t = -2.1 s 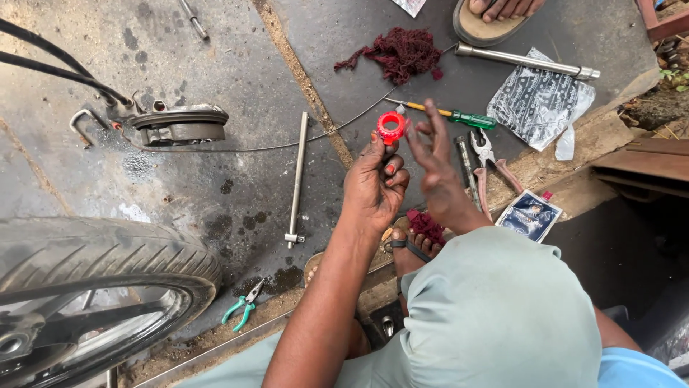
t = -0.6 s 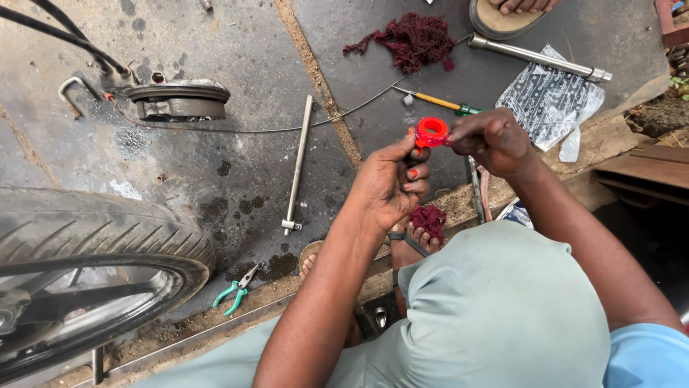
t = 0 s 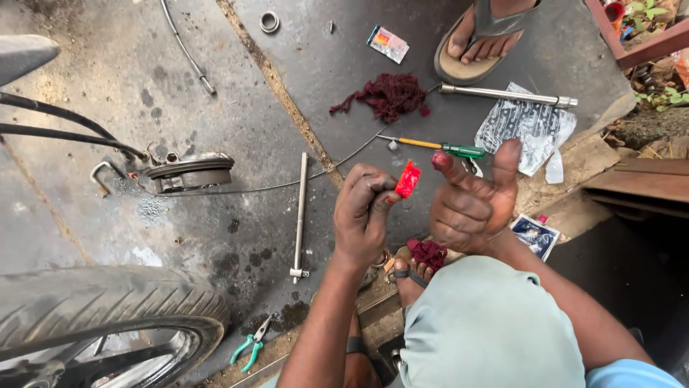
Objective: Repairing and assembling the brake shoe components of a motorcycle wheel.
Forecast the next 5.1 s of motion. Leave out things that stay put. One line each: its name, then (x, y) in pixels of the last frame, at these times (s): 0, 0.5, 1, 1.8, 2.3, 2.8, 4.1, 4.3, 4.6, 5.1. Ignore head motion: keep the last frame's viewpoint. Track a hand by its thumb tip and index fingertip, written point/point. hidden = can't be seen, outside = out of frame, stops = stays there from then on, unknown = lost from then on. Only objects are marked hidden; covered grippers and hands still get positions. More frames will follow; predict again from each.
red plastic gear ring: (408, 180) (393, 174) (398, 174) (384, 166) (364, 161) (366, 155) (359, 158) (355, 160) (359, 160) (364, 159)
left hand: (398, 189)/(393, 185) (386, 183)/(383, 182) (393, 186)/(382, 177) (377, 178)/(371, 174) (357, 170)/(353, 170) (357, 165)/(359, 166) (346, 165)/(355, 171) stops
right hand: (520, 142)/(434, 157) (473, 151)/(408, 168) (426, 230)/(408, 180) (490, 140)/(390, 131) (404, 169)/(384, 135) (409, 171)/(369, 160) (380, 216)/(364, 167) (382, 207)/(367, 158) (384, 207)/(369, 155) (411, 206)/(372, 157)

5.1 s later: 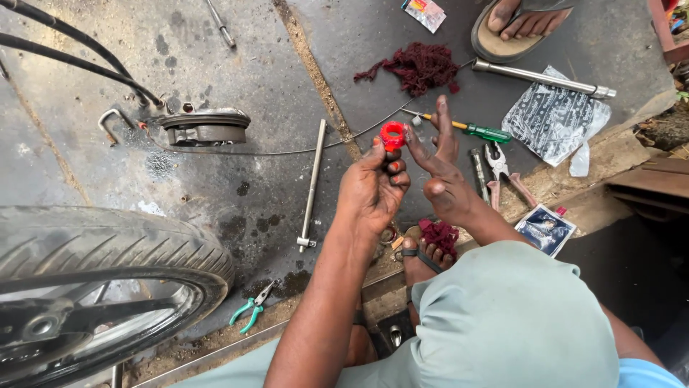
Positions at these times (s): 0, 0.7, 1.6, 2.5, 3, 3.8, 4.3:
red plastic gear ring: (393, 136) (368, 129) (354, 133) (386, 140) (386, 138) (424, 122) (454, 142)
round brake shoe plate assembly with cables: (205, 127) (205, 127) (205, 127) (205, 127) (205, 127) (205, 127) (218, 122)
dark maroon cotton waste rag: (422, 67) (422, 67) (415, 77) (432, 83) stops
left hand: (377, 140)/(383, 142) (354, 136)/(360, 142) (341, 138)/(347, 148) (372, 147)/(380, 151) (374, 146)/(383, 145) (268, 136)/(260, 140) (189, 99)/(125, 93)
right hand: (442, 188)/(404, 134) (425, 93)/(442, 57) (428, 96)/(424, 79) (391, 156)/(385, 125) (394, 148)/(381, 130) (443, 128)/(426, 117) (473, 148)/(457, 137)

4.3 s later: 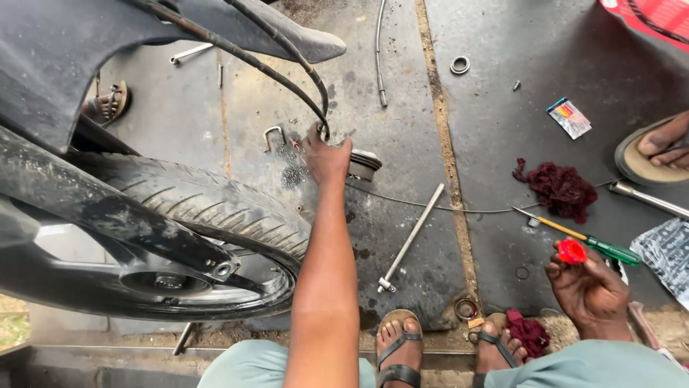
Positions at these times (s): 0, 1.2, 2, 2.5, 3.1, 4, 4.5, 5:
red plastic gear ring: (571, 252) (625, 223) outside (498, 215) (479, 203) (475, 208) (472, 212) (462, 218)
round brake shoe plate assembly with cables: (357, 163) (396, 245) (462, 175) (461, 202) (463, 198) (463, 204) (462, 204) (457, 211)
left hand: (353, 140)/(313, 123) (373, 265)/(413, 204) (453, 182)/(436, 193) (424, 185)/(436, 186) (426, 185)/(439, 185) (427, 186)/(437, 191) (427, 189)/(435, 192) (427, 192)/(435, 198)
right hand: (592, 265)/(574, 249) (642, 247)/(629, 223) outside (532, 223)/(506, 205) (490, 217)/(489, 193) (482, 225)/(484, 214) (479, 223)/(484, 210) (476, 228)/(473, 213)

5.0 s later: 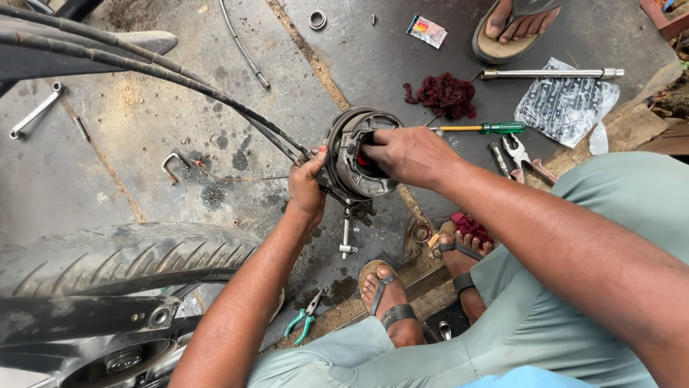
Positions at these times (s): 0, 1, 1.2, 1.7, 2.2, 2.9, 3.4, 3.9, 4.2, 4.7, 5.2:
red plastic gear ring: (363, 158) (352, 152) (357, 158) (359, 157) (360, 158) (360, 147) (361, 140) (337, 141) (324, 142) (310, 136) (306, 145)
round brake shoe plate assembly with cables: (363, 154) (354, 150) (359, 154) (361, 155) (358, 157) (359, 138) (361, 138) (323, 139) (322, 142) (309, 135) (299, 142)
blue and white grease pouch with pink nozzle: (590, 208) (590, 208) (590, 208) (590, 208) (590, 208) (590, 208) (590, 208) (590, 208) (590, 208) (590, 208) (561, 200)
left hand: (322, 150)/(333, 152) (314, 150)/(321, 156) (318, 150)/(320, 154) (322, 149)/(323, 155) (325, 151)/(321, 154) (329, 139)/(328, 145) (330, 139)/(320, 144) (306, 143)/(303, 152) (302, 141)/(281, 142) (276, 134)/(240, 150) (275, 140)/(236, 155)
right hand: (378, 161)/(370, 149) (379, 171)/(366, 152) (371, 171)/(362, 144) (391, 171)/(368, 157) (387, 151)/(385, 143) (367, 169)/(357, 143) (396, 117)/(387, 103) (558, 89)/(549, 76) (546, 199)/(540, 188) (531, 232)/(531, 220) (540, 206)/(554, 200)

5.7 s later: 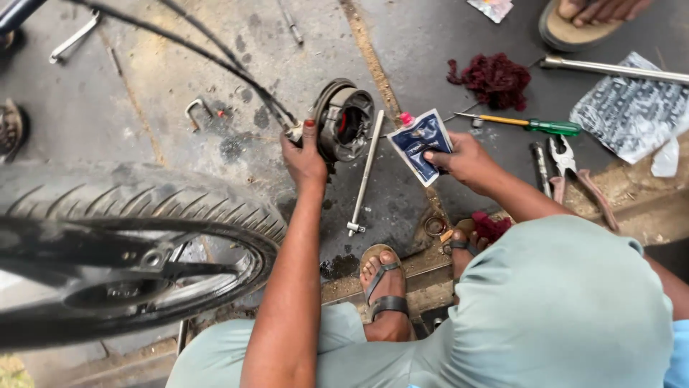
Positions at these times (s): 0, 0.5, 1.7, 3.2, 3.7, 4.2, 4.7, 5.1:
blue and white grease pouch with pink nozzle: (422, 147) (419, 143) (394, 147) (386, 141) (386, 143) (385, 143) (387, 146) (565, 192)
right hand: (427, 153)/(422, 145) (433, 135)/(420, 141) (393, 164)/(395, 144) (392, 148)/(391, 146) (388, 147)/(388, 146) (386, 143)/(388, 151) (388, 145)/(390, 153) (573, 215)/(575, 199)

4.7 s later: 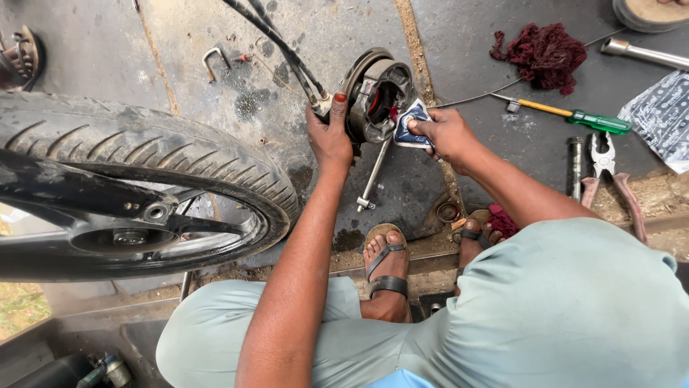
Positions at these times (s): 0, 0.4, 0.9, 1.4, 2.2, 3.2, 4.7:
red plastic gear ring: (374, 101) (376, 99) (398, 107) (391, 111) (396, 96) (394, 106) (389, 107)
round brake shoe plate assembly with cables: (378, 96) (380, 97) (401, 104) (394, 108) (399, 94) (392, 104) (390, 106)
blue and white grease pouch with pink nozzle: (412, 126) (599, 197) (663, 274) stops
left hand: (342, 96)/(331, 95) (331, 94)/(333, 94) (336, 86)/(350, 97) (337, 93)/(345, 104) (348, 87)/(343, 101) (348, 103)/(339, 112) (349, 105)/(343, 113)
right hand: (412, 125)/(412, 134) (598, 220)/(603, 204) (496, 170)/(471, 160) (452, 137)/(420, 106) (415, 143)/(407, 89) (388, 138)/(404, 92) (421, 144)/(411, 102)

